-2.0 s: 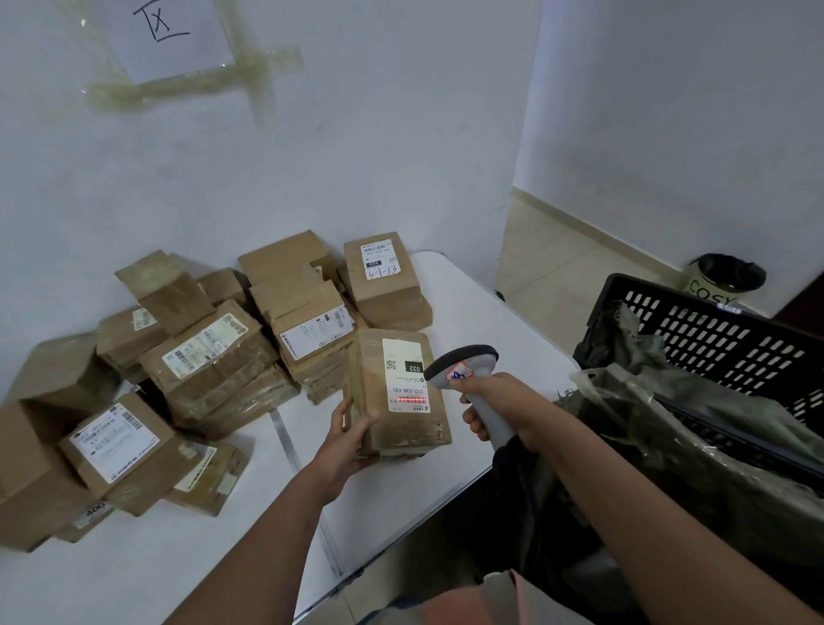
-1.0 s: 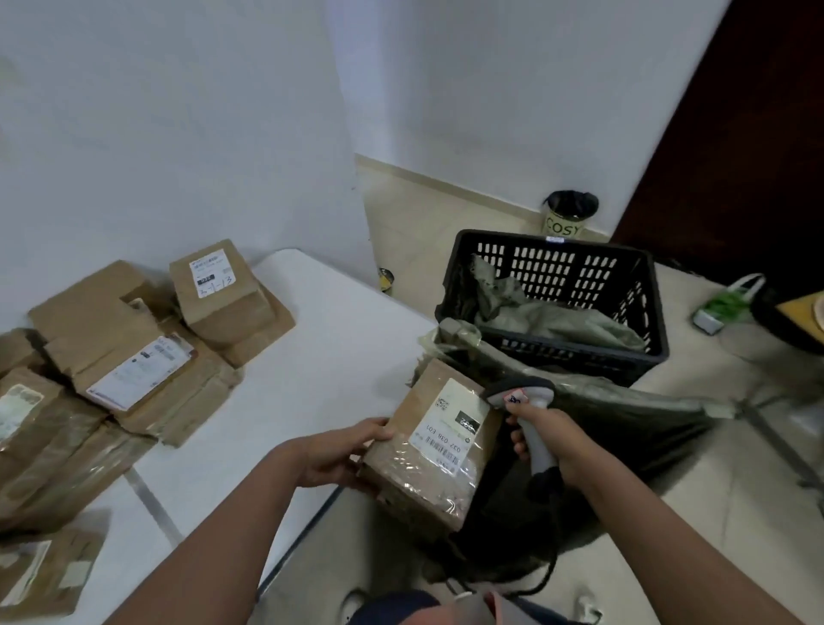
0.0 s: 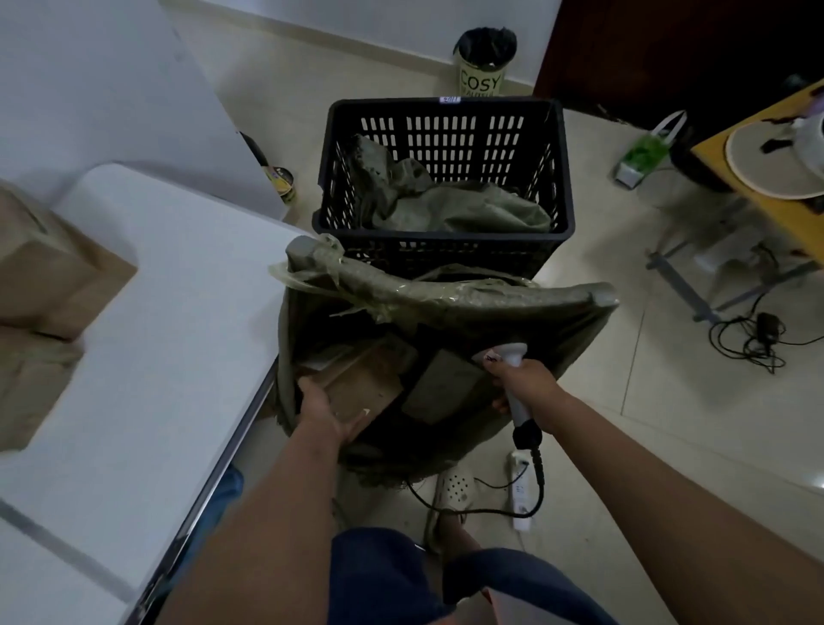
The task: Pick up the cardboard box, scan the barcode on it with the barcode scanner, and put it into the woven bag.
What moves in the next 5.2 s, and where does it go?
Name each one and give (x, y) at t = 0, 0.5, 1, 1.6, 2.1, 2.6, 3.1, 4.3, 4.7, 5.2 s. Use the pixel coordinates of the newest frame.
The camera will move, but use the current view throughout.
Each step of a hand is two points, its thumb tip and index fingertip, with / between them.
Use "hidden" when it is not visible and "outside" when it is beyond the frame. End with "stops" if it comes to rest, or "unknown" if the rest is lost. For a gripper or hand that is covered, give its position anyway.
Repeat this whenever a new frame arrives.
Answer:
gray handheld barcode scanner: (510, 371) (505, 378) (476, 369) (426, 378) (335, 356) (16, 418) outside outside outside (85, 391)
taped cardboard box with pale label: (357, 384) (380, 351) (385, 437) (385, 437) (385, 437) hidden hidden hidden hidden hidden
cardboard box with large white label: outside outside outside outside outside outside outside outside (45, 526) (153, 404)
left hand: (309, 370)/(337, 388) (353, 363)/(353, 361) (330, 420)/(332, 413) (277, 438)/(285, 435) (244, 460)/(267, 435) (34, 520)/(60, 491) outside outside outside (93, 501)/(110, 475)
right hand: (484, 358)/(494, 373) (478, 364)/(486, 380) (453, 358)/(460, 375) (402, 375)/(414, 389) (307, 360)/(324, 380) outside/(21, 442) outside outside outside (36, 412)/(89, 424)

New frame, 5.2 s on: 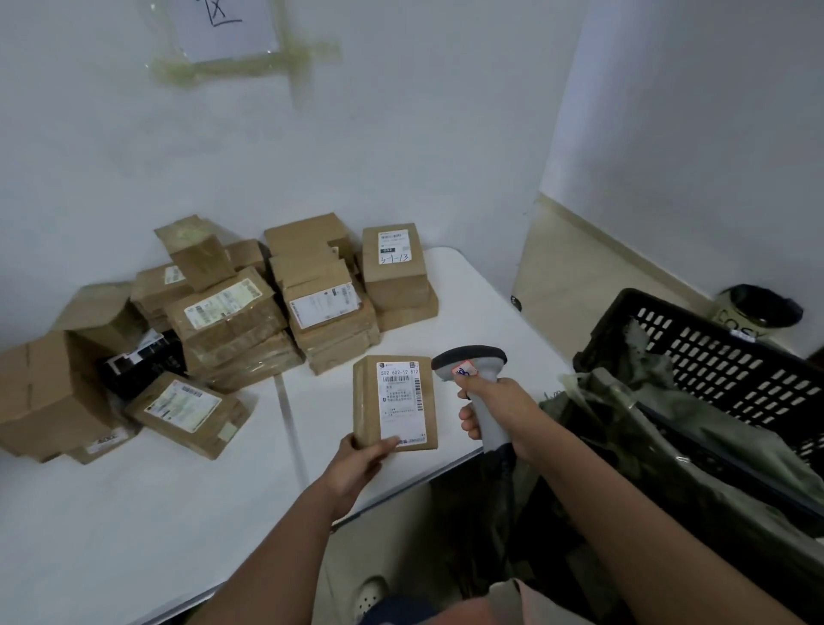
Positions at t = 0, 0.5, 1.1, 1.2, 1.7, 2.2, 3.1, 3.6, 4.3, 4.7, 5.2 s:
gray handheld barcode scanner: (479, 380) (480, 369) (485, 369) (489, 370) (619, 454) (744, 606) (773, 621) (533, 422) (127, 358) (70, 340) (117, 325)
cardboard box with large white label: (395, 403) (410, 391) (412, 392) (413, 392) (469, 437) (552, 566) hidden hidden hidden hidden hidden
oblong cardboard box with center seam: (49, 393) (49, 393) (49, 393) (49, 393) (49, 393) (49, 393) (49, 393) (49, 393) (49, 393) (72, 394) (69, 397)
left hand: (399, 443)/(379, 432) (409, 426)/(387, 416) (409, 426)/(388, 412) (411, 427)/(390, 413) (462, 452)/(461, 462) (584, 555)/(559, 587) (590, 560)/(576, 559) (450, 471)/(452, 477) (98, 466)/(110, 463) (25, 408)/outside (74, 385)/(3, 367)
right hand: (454, 374)/(460, 399) (459, 367)/(465, 386) (464, 368)/(468, 387) (466, 369)/(471, 387) (595, 439)/(594, 463) (708, 577)/(712, 608) (740, 581)/(734, 613) (512, 415)/(513, 437) (99, 367)/(121, 384) (35, 348)/(67, 364) (88, 330)/(112, 347)

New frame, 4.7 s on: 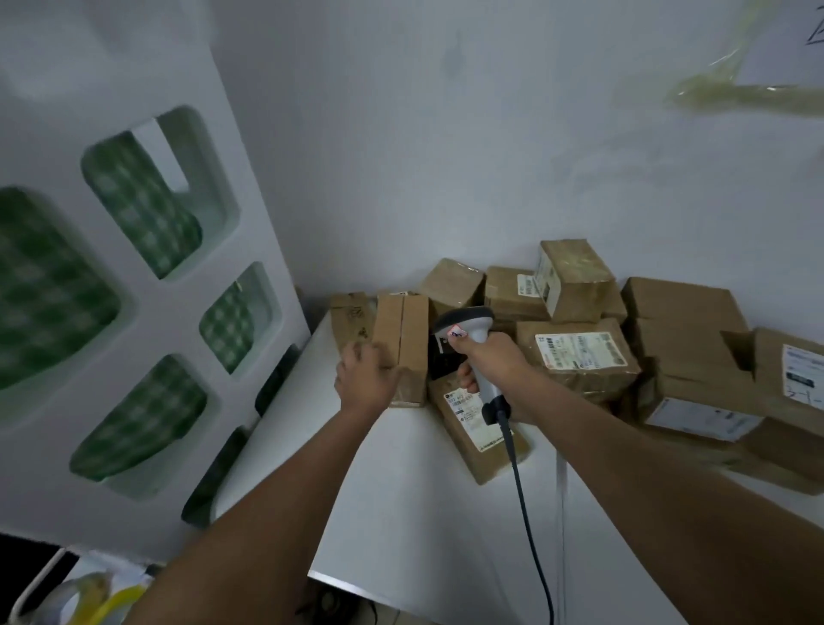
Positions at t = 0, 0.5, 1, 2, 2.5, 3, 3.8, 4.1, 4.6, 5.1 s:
gray handheld barcode scanner: (474, 340) (506, 340) (531, 394) outside (791, 568) (804, 601) (816, 604) (815, 608) outside outside
oblong cardboard box with center seam: (400, 345) (393, 344) (402, 387) (582, 500) (604, 502) (620, 502) (625, 503) (627, 507) (650, 546) outside
left hand: (400, 365)/(376, 346) (428, 359)/(391, 315) (421, 387)/(402, 352) (641, 561)/(624, 491) (641, 565)/(615, 542) (654, 573)/(619, 551) (658, 570)/(626, 553) (653, 569)/(613, 525) (713, 590)/(693, 521) outside
right hand: (451, 336)/(458, 358) (484, 335)/(489, 357) (506, 386)/(510, 409) (785, 583)/(785, 607) (759, 548)/(751, 577) (757, 584)/(777, 622) (764, 584)/outside (779, 591)/(777, 617) outside outside

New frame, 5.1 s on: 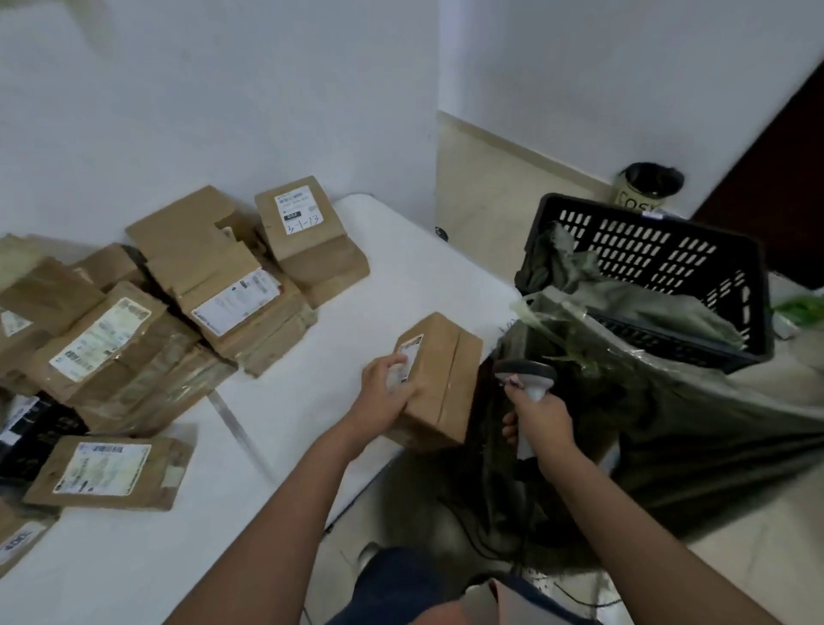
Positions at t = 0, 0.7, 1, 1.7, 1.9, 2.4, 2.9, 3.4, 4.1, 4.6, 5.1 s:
gray handheld barcode scanner: (528, 390) (705, 452) (710, 453) (627, 429) (532, 411) (238, 404) (175, 432) (219, 437) (240, 417) (206, 398) (207, 396)
oblong cardboard box with center seam: (433, 380) (604, 476) (547, 416) hidden hidden hidden hidden hidden hidden hidden hidden
flat cardboard box with label: (109, 472) (109, 472) (109, 472) (109, 472) (109, 472) (126, 463) (192, 478) (230, 479) (273, 426) stops
left hand: (420, 378)/(408, 359) (591, 429)/(593, 471) (503, 406)/(503, 420) (497, 436)/(501, 437) (438, 443)/(442, 445) (151, 485)/(159, 462) (134, 527)/(147, 532) (216, 517)/(215, 480) (217, 503)/(183, 450) (228, 493)/(168, 457) (229, 494)/(170, 457)
right hand: (509, 387)/(508, 411) (677, 447)/(680, 473) (687, 449)/(689, 468) (605, 432)/(610, 450) (512, 414)/(521, 437) (222, 422)/(237, 429) (156, 452)/(177, 455) (195, 456)/(218, 462) (218, 433)/(238, 441) (183, 414)/(210, 425) (186, 413)/(212, 424)

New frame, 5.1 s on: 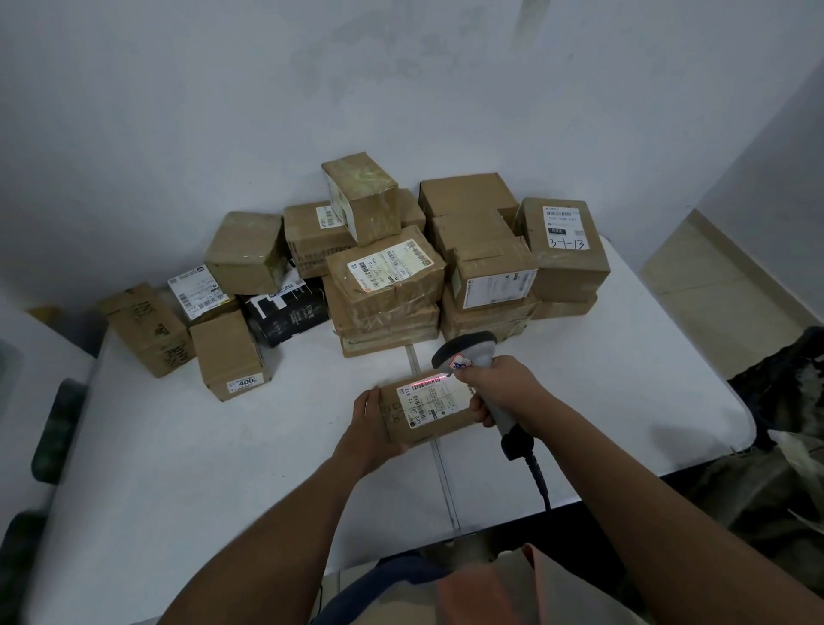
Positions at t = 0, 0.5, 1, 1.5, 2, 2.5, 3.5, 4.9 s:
gray handheld barcode scanner: (475, 363) (502, 371) (662, 452) outside outside outside (513, 359) (396, 378)
flat cardboard box with label: (430, 403) (439, 402) (568, 436) outside (773, 620) hidden hidden hidden
small cardboard box with 400 sticker: (229, 354) (229, 354) (229, 354) (229, 354) (229, 354) (229, 354) (229, 354) (289, 391)
left hand: (414, 447)/(377, 385) (415, 447)/(396, 379) (531, 461)/(522, 412) outside/(735, 604) (743, 560)/(718, 595) (771, 611)/(741, 604) (375, 400)/(383, 403) (309, 435)/(307, 406)
right hand: (456, 368)/(463, 388) (479, 373)/(487, 399) (640, 440)/(629, 465) outside outside outside (493, 362)/(495, 376) (373, 382)/(386, 396)

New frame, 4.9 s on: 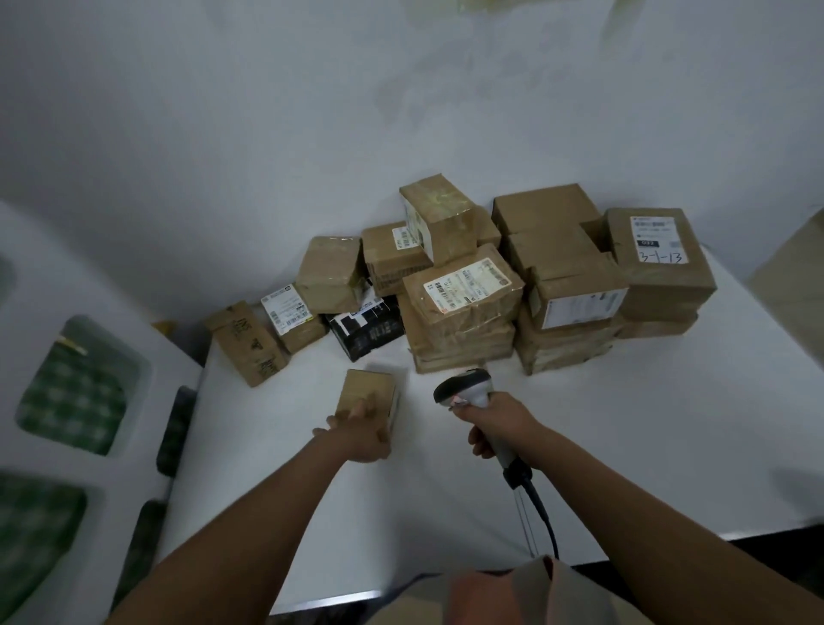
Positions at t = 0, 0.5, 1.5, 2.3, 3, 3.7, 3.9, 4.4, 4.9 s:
gray handheld barcode scanner: (474, 401) (589, 442) (723, 471) (714, 438) (702, 422) (701, 422) (759, 461) outside outside
small cardboard box with 400 sticker: (367, 406) (463, 433) (589, 450) (601, 457) (602, 456) (606, 458) (616, 473) outside outside
left hand: (386, 451)/(383, 422) (464, 465)/(443, 405) (583, 477)/(561, 448) (592, 488)/(559, 433) (598, 484)/(552, 425) (600, 487)/(554, 427) (608, 490)/(570, 448) outside outside
right hand: (451, 404)/(463, 419) (565, 444)/(570, 461) (698, 464)/(693, 483) (684, 436)/(682, 457) (676, 427)/(686, 452) (678, 425)/(686, 451) (730, 459)/(737, 488) outside outside

